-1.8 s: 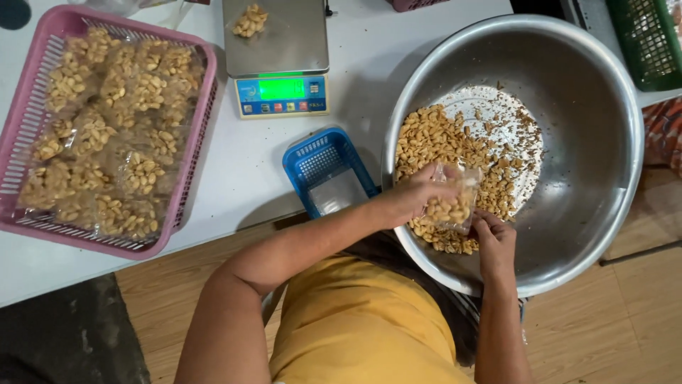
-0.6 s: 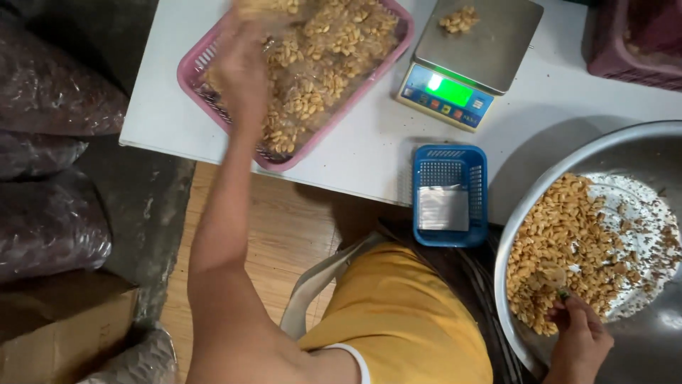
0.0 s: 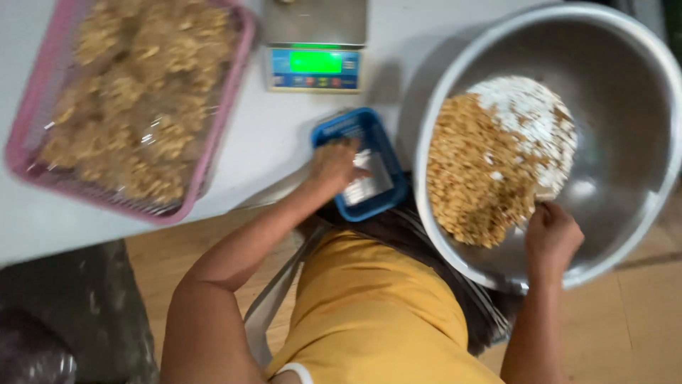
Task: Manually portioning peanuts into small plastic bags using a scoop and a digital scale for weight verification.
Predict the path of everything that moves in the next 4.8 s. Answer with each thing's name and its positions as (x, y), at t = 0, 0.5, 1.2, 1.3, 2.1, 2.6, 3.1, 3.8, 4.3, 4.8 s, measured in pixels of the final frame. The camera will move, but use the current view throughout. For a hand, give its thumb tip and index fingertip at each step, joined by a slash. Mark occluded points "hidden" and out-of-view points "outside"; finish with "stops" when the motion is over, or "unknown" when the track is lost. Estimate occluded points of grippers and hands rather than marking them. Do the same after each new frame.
small clear scoop with green handle: (545, 195) (457, 205) (465, 185) (457, 188) (513, 156) (453, 191) (528, 161) (548, 170) (492, 194) (485, 196)
small clear peanut bag: hidden (376, 142) (417, 141) (430, 147) (484, 159) (478, 149) (507, 168) (498, 187) (358, 9) (345, 8)
left hand: (369, 173)/(354, 150) (367, 152)/(371, 145) (417, 152)/(410, 153) (425, 154)/(416, 153) (460, 167)/(465, 163) (475, 162)/(463, 154) (486, 184)/(487, 168) (493, 191)/(495, 188) (350, 29)/(359, 10) outside
right hand: (538, 214)/(533, 205) (481, 213)/(474, 214) (474, 197)/(467, 193) (477, 194)/(469, 191) (525, 185)/(521, 172) (476, 197)/(464, 194) (543, 194)/(541, 177) (578, 196)/(569, 186) (516, 213)/(505, 208) (510, 211)/(504, 203)

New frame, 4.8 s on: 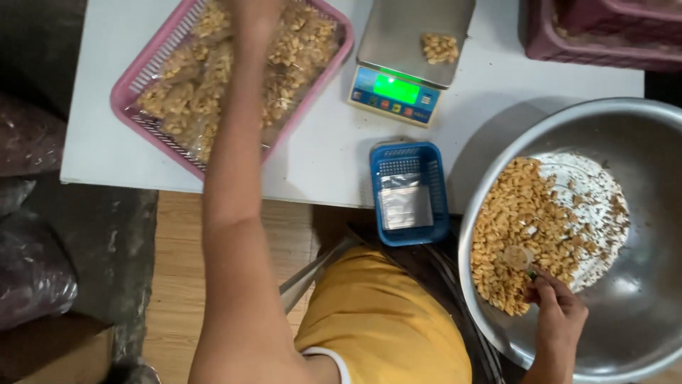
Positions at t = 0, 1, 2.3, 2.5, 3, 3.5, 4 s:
small clear scoop with green handle: (519, 258) (495, 231) (606, 244) (581, 251) (534, 256) (522, 256) hidden
small clear peanut bag: (439, 48) (439, 48) (439, 48) (439, 48) (439, 48) (508, 196) (510, 281)
small clear peanut bag: hidden (402, 200) (535, 247) (539, 196) (393, 19) stops
left hand: outside (405, 193)/(396, 191) (530, 253)/(541, 242) (542, 198)/(537, 205) (423, 58)/(433, 60) (516, 184)/(534, 175) (532, 268)/(543, 273)
right hand: (541, 281)/(537, 271) (508, 246)/(501, 237) (626, 283)/(622, 265) (595, 285)/(593, 267) (549, 281)/(542, 267) (528, 279)/(530, 268) (522, 278)/(528, 273)

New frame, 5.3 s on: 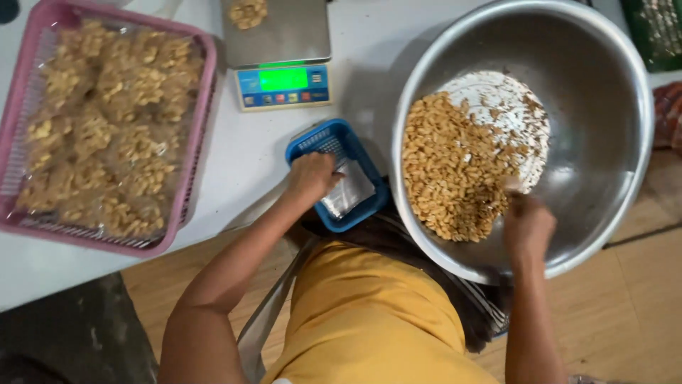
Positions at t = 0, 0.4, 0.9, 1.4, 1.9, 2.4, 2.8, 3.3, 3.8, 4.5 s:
small clear scoop with green handle: (513, 186) (441, 202) (483, 174) (442, 184) (486, 164) (506, 166) (541, 159) (495, 185) (473, 188) (478, 198)
small clear peanut bag: (247, 13) (247, 13) (247, 13) (247, 13) (247, 13) (247, 13) (247, 13) (247, 13) (246, 19) (458, 183)
small clear peanut bag: hidden (362, 167) (456, 178) (440, 153) (457, 170) (487, 180) (487, 177) (372, 25) (303, 8) (303, 8)
left hand: (346, 177)/(326, 176) (359, 165)/(363, 156) (452, 192)/(437, 192) (441, 158)/(433, 153) (447, 181)/(441, 167) (469, 197)/(483, 172) (473, 190)/(494, 166) (376, 20)/(384, 22) (239, 15)/(243, 10) (462, 159)/(475, 170)
right hand: (515, 204)/(515, 206) (462, 207)/(455, 206) (520, 193)/(509, 179) (455, 198)/(448, 192) (516, 186)/(508, 171) (531, 193)/(525, 180) (561, 194)/(558, 178) (513, 207)/(505, 193) (490, 206)/(482, 194) (489, 209)/(489, 199)

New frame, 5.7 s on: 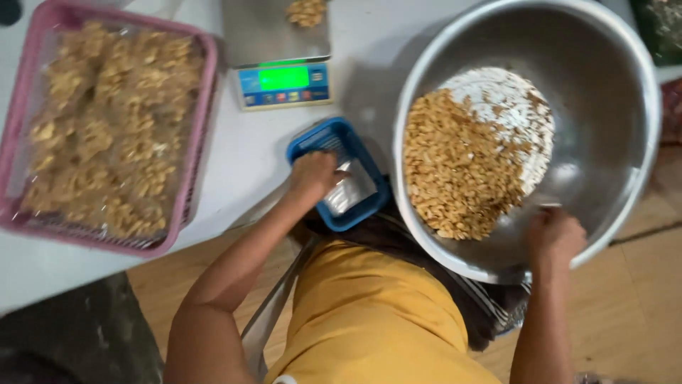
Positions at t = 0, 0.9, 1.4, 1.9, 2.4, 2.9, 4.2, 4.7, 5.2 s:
small clear scoop with green handle: (549, 208) (459, 198) (486, 171) (518, 164) (483, 185) (463, 181) (493, 192) (508, 152) (447, 183)
small clear peanut bag: (306, 12) (306, 12) (306, 12) (306, 12) (306, 12) (310, 18) (181, 50) hidden hidden
small clear peanut bag: hidden (345, 151) (464, 179) (479, 178) (282, 2) (257, 14) stops
left hand: (351, 176)/(329, 171) (340, 145)/(352, 138) (465, 186)/(462, 170) (476, 195)/(489, 174) outside outside/(302, 0) (183, 50)/(166, 36) (350, 185)/(335, 166) (362, 161)/(368, 157)
right hand: (545, 212)/(547, 220) (486, 205)/(475, 202) (515, 197)/(510, 182) (553, 193)/(542, 177) (504, 203)/(496, 190) (487, 197)/(475, 189) (516, 208)/(511, 199) (504, 172)/(502, 174) (470, 190)/(459, 187)

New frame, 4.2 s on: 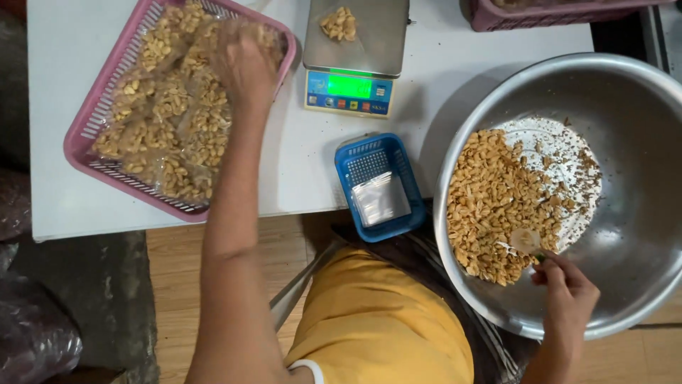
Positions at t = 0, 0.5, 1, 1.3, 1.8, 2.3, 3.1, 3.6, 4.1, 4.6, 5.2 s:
small clear scoop with green handle: (526, 241) (548, 206) (480, 222) (529, 223) (570, 214) (528, 231) (513, 232) (515, 243) (505, 235) (505, 240) (570, 247)
small clear peanut bag: (339, 25) (339, 25) (339, 25) (339, 25) (339, 25) (339, 25) (428, 154) (487, 258) (494, 283) hidden hidden
small clear peanut bag: hidden hidden (399, 189) (485, 211) (511, 219) (424, 51) (378, 31) stops
left hand: (266, 45)/(256, 30) (384, 202)/(373, 181) (407, 182)/(413, 179) (479, 219)/(473, 213) (497, 236)/(519, 207) (433, 48)/(437, 43) (435, 140)/(443, 138) (519, 228)/(515, 239) (508, 251)/(516, 272) (300, 27)/(302, 57) (389, 199)/(359, 186)
right hand: (548, 263)/(543, 253) (540, 224)/(537, 226) (504, 234)/(492, 228) (564, 243)/(552, 229) (584, 253)/(582, 237) (543, 256)/(536, 241) (526, 252)/(523, 241) (519, 261)/(524, 251) (519, 264)/(518, 248) (521, 262)/(517, 248) (570, 261)/(567, 257)

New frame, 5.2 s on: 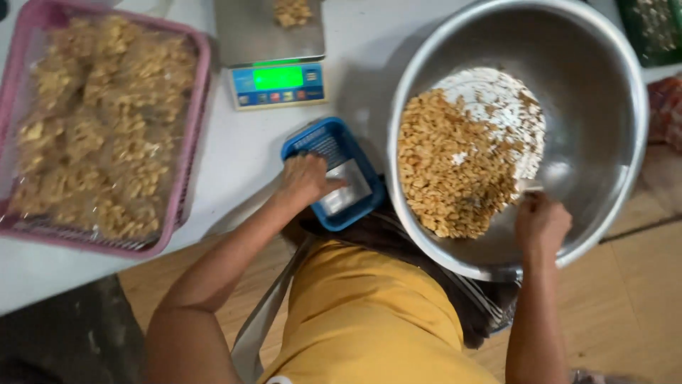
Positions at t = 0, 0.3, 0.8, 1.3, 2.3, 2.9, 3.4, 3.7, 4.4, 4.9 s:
small clear scoop with green handle: (530, 187) (449, 198) (457, 189) (485, 170) (493, 165) (485, 183) (463, 186) (458, 189) (464, 193) (464, 177)
small clear peanut bag: (292, 12) (292, 12) (292, 12) (292, 12) (292, 12) (292, 12) (317, 25) (406, 125) (324, 81) hidden
small clear peanut bag: hidden (343, 181) (405, 177) (468, 179) (459, 180) outside (241, 11) stops
left hand: (349, 183)/(317, 177) (333, 169)/(327, 175) (402, 183)/(400, 182) (454, 201)/(465, 177) (441, 204)/(457, 168) outside (305, 5)/(308, 5) (400, 105)/(405, 96) (303, 68)/(312, 72) (182, 50)/(171, 23)
right hand: (532, 200)/(529, 196) (456, 219)/(451, 210) (490, 200)/(476, 194) (503, 204)/(498, 187) (522, 192)/(513, 178) (506, 201)/(501, 190) (484, 201)/(477, 191) (480, 203)/(475, 194) (485, 209)/(478, 197) (487, 188)/(481, 199)

